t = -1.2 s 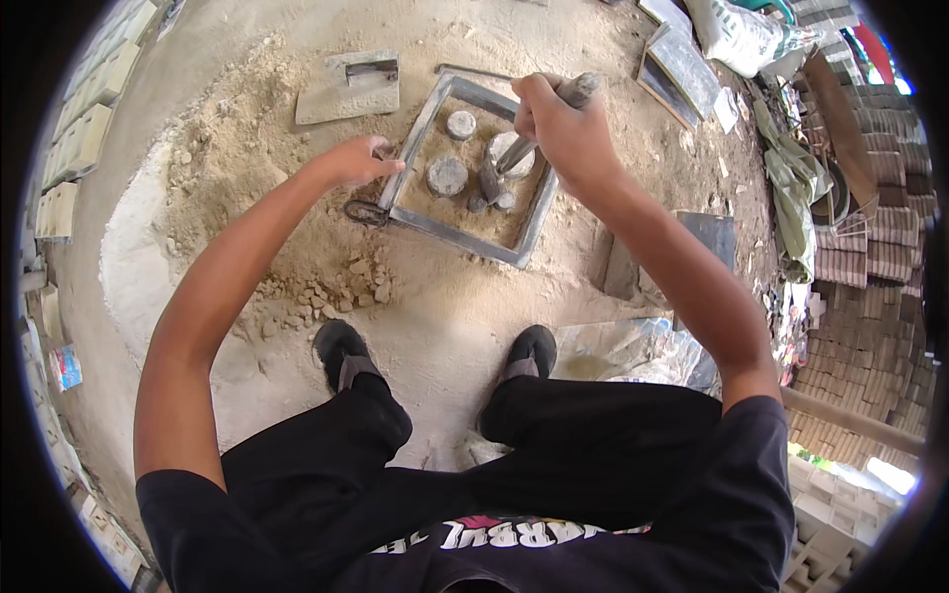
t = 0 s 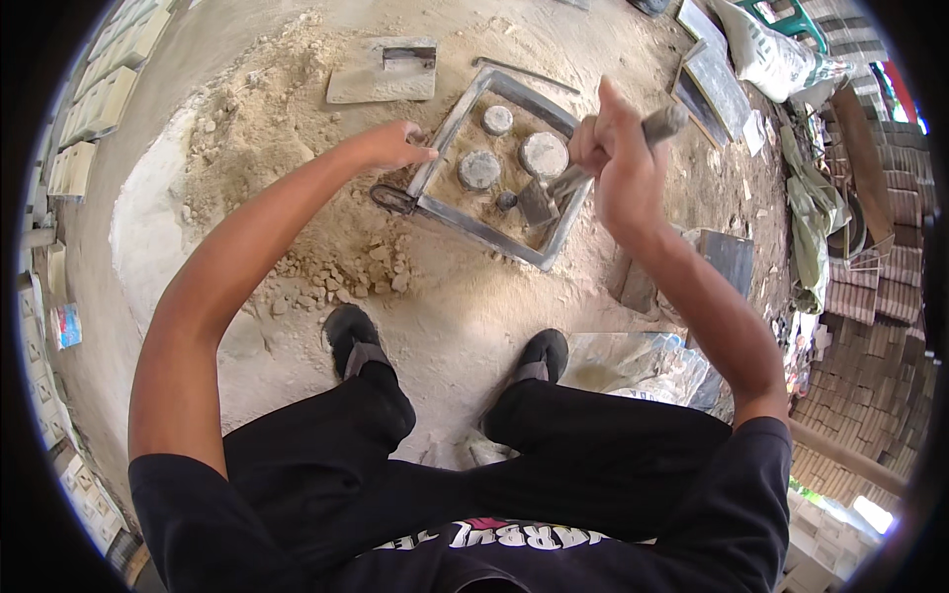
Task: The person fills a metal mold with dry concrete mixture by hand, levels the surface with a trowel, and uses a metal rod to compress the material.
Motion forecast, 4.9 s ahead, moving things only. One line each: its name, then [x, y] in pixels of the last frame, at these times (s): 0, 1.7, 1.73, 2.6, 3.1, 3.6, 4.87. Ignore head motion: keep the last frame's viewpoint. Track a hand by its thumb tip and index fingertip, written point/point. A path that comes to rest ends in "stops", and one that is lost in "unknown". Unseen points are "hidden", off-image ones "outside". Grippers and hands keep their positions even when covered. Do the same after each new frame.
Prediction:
metal tamper with flat square head: [584, 169] [585, 161] [588, 158] [581, 174] [716, 183] hidden hidden
left hand: [436, 159]/[416, 138] [440, 151]/[434, 103] [442, 150]/[441, 102] [514, 126]/[521, 94] [554, 227]/[519, 132] unknown
right hand: [603, 95]/[611, 161] [576, 130]/[604, 160] [577, 125]/[604, 156] [563, 139]/[566, 176] [683, 102]/[677, 187] unknown

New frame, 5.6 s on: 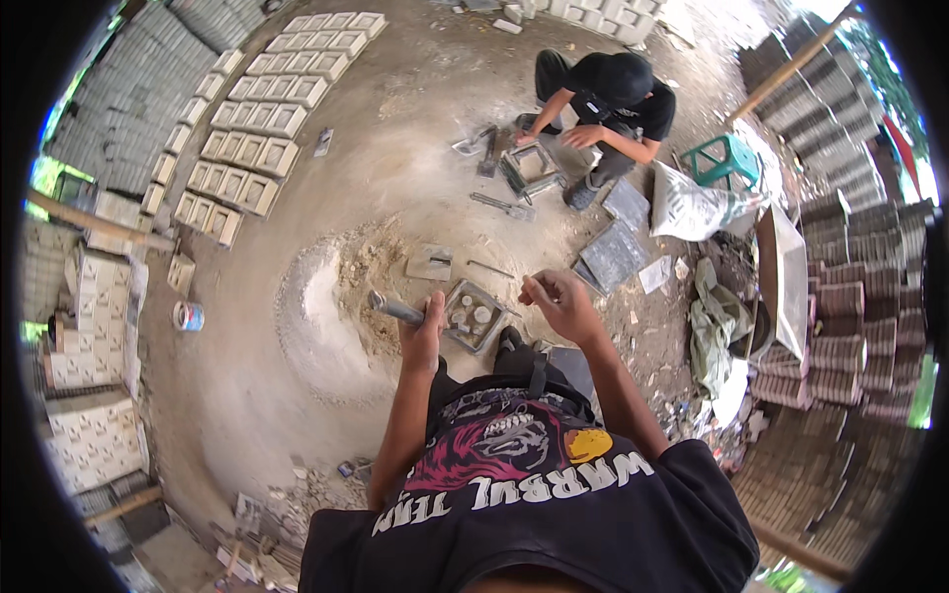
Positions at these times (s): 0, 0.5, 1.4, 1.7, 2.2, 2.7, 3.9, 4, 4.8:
metal tamper with flat square head: [412, 316] [454, 352] [452, 392] [461, 370] [476, 318] [513, 293] [572, 336] [574, 339] [560, 339]
left hand: [438, 295]/[431, 325] [468, 344]/[464, 365] [473, 388]/[469, 387] [478, 363]/[474, 361] [460, 369]/[453, 360] [473, 400]/[463, 394] [557, 386]/[544, 393] [555, 386]/[541, 395] [557, 391]/[550, 400]
right hand: [528, 284]/[529, 293] [494, 288]/[480, 315] [494, 407]/[487, 397] [498, 368]/[503, 355] [513, 344]/[529, 344] [535, 319]/[556, 322] [582, 348]/[591, 344] [582, 351]/[593, 349] [569, 351]/[573, 348]

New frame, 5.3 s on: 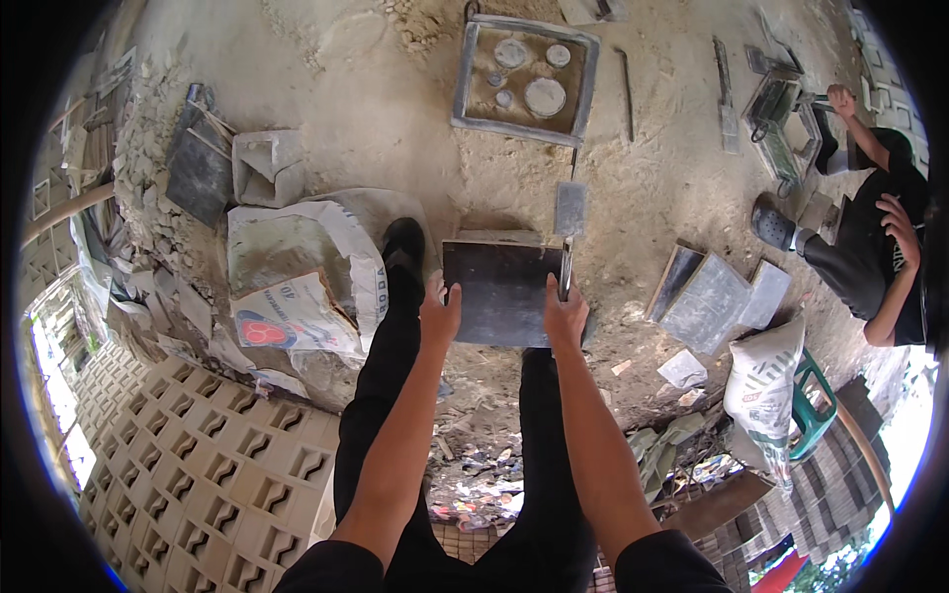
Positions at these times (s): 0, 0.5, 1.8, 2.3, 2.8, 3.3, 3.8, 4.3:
metal tamper with flat square head: [566, 248] [545, 290] [269, 122] [270, 125] [310, 63] [325, 56] [266, 122] hidden
concrete block with diagonal divider: [268, 168] [268, 168] [268, 168] [278, 175] [308, 111] stops
left hand: [457, 288]/[440, 274] [411, 304]/[399, 295] [296, 215]/[310, 231] [300, 197]/[312, 193] [327, 150]/[338, 148] [316, 141]/[341, 135] [221, 170]/[254, 163] unknown
right hand: [552, 279]/[566, 278] [541, 331]/[551, 337] [280, 149]/[301, 126] [277, 148]/[291, 125] [319, 92]/[335, 75] [328, 84]/[352, 72] [268, 153]/[311, 154] unknown

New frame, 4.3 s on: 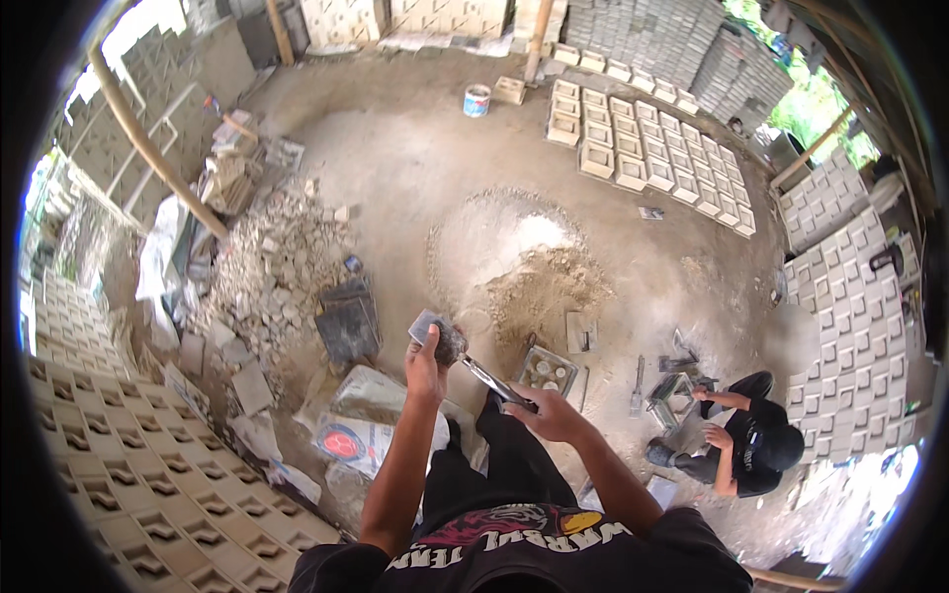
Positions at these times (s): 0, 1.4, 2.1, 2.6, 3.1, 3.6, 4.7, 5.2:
metal tamper with flat square head: [477, 371] [678, 324] [741, 355] [687, 342] [589, 380] [579, 397] [548, 375] [574, 371]
left hand: [436, 329]/[439, 323] [637, 262]/[631, 265] [706, 301]/[705, 284] [636, 309]/[634, 318] [551, 352]/[547, 353] [565, 364]/[561, 360] [565, 346]/[556, 337] [519, 366]/[512, 366]
right hand: [511, 405]/[509, 389] [708, 338]/[694, 332] [768, 364]/[755, 360] [724, 333]/[713, 351] [597, 368]/[593, 381] [595, 389]/[585, 401] [540, 370]/[542, 374] [565, 363]/[560, 372]

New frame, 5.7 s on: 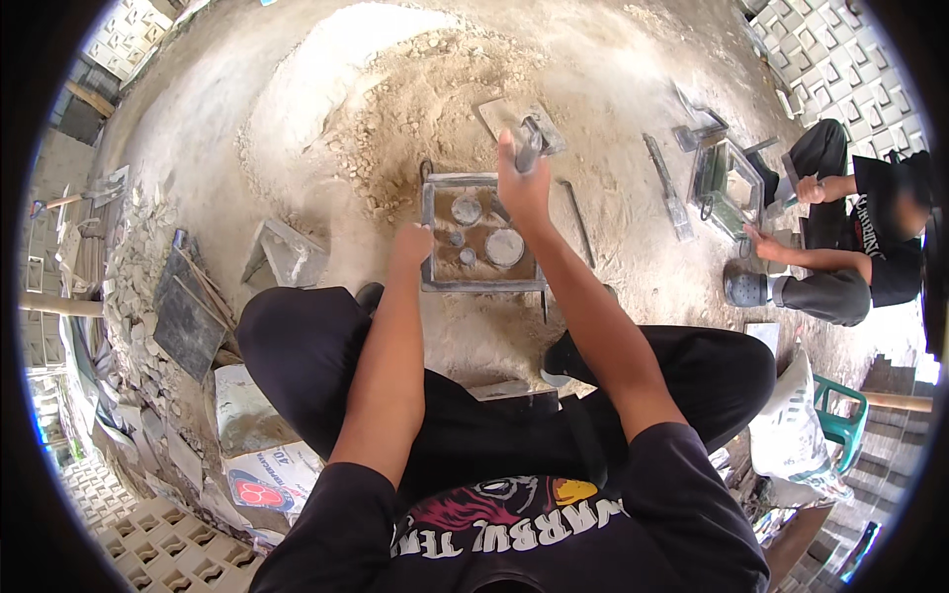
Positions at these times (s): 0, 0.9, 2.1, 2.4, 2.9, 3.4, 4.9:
metal tamper with flat square head: [525, 157] [515, 185] [480, 214] [495, 231] [517, 281] [507, 248] [443, 194]
left hand: [428, 226]/[423, 234] [427, 225]/[427, 233] [427, 227]/[425, 235] [431, 225]/[421, 232] [430, 210]/[413, 215] [425, 208]/[423, 227] [413, 205]/[431, 225]
right hand: [498, 135]/[502, 172] [488, 164]/[491, 193] [457, 175]/[473, 212] [459, 233]/[477, 253] [489, 287]/[498, 284] [473, 254]/[481, 259] [421, 156]/[425, 194]

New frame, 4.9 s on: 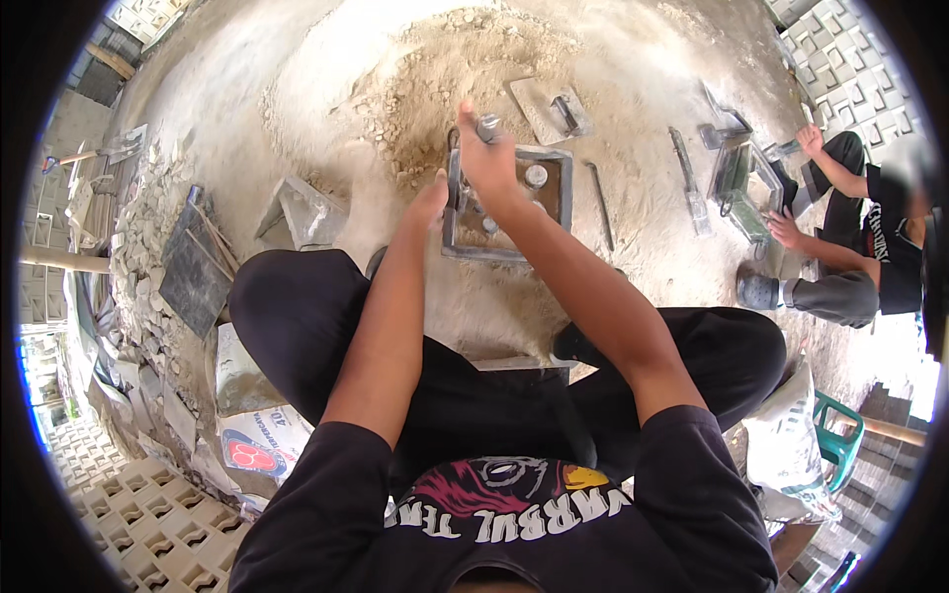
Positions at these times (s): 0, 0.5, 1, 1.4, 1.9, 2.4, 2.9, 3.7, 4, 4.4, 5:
metal tamper with flat square head: [477, 154] [463, 186] [492, 196] [483, 199] [538, 203] [572, 229] [573, 214] [576, 162] [564, 158] [562, 143] [542, 136]
left hand: [440, 170]/[456, 193] [450, 165]/[472, 177] [445, 165]/[458, 174] [442, 168]/[452, 186] [451, 165]/[445, 184] [468, 165]/[446, 187] [465, 167]/[452, 186] [450, 179]/[450, 191] [451, 182]/[447, 194] [459, 191]/[447, 195] [460, 194]/[443, 184]
right hand: [459, 115]/[459, 152] [434, 177]/[444, 205] [451, 185]/[458, 198] [460, 200]/[462, 206] [519, 169]/[528, 194] [571, 194]/[556, 208] [567, 179]/[574, 194] [580, 118]/[583, 149] [563, 121]/[578, 154] [546, 107]/[555, 144] [536, 97]/[547, 126]

